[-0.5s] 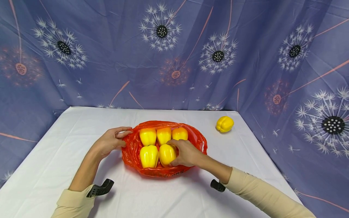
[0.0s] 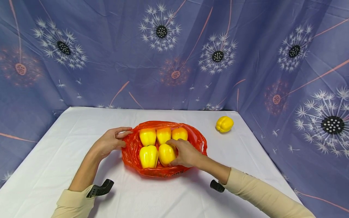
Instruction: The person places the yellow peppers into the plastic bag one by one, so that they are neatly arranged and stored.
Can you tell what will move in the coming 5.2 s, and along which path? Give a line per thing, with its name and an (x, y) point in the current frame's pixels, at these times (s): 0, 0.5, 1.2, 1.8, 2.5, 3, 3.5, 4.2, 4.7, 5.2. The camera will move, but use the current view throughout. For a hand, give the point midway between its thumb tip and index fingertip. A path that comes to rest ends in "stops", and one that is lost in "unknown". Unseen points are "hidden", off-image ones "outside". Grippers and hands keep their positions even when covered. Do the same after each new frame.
right hand: (167, 155) (167, 155) (167, 154) (173, 142) (189, 129) (199, 124) (211, 120) (225, 118) (227, 118) (227, 120)

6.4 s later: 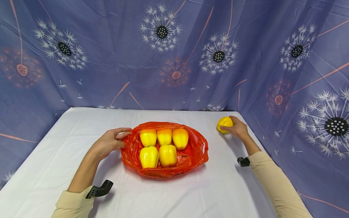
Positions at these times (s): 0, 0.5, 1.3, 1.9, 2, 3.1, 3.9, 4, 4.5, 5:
yellow bell pepper: (226, 125) (226, 125) (225, 125) (225, 126) (225, 126) (224, 124) (213, 116) (209, 116) (199, 118) (189, 129)
right hand: (228, 122) (227, 122) (227, 122) (227, 122) (227, 122) (226, 121) (214, 115) (210, 115) (199, 117) (189, 128)

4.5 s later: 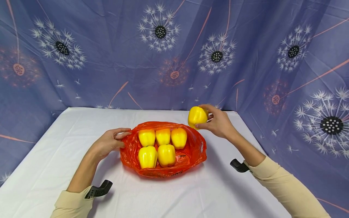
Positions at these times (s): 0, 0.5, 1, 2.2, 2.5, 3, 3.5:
yellow bell pepper: (197, 117) (188, 128) (184, 141) (183, 154) stops
right hand: (198, 117) (188, 128) (183, 142) (183, 155) stops

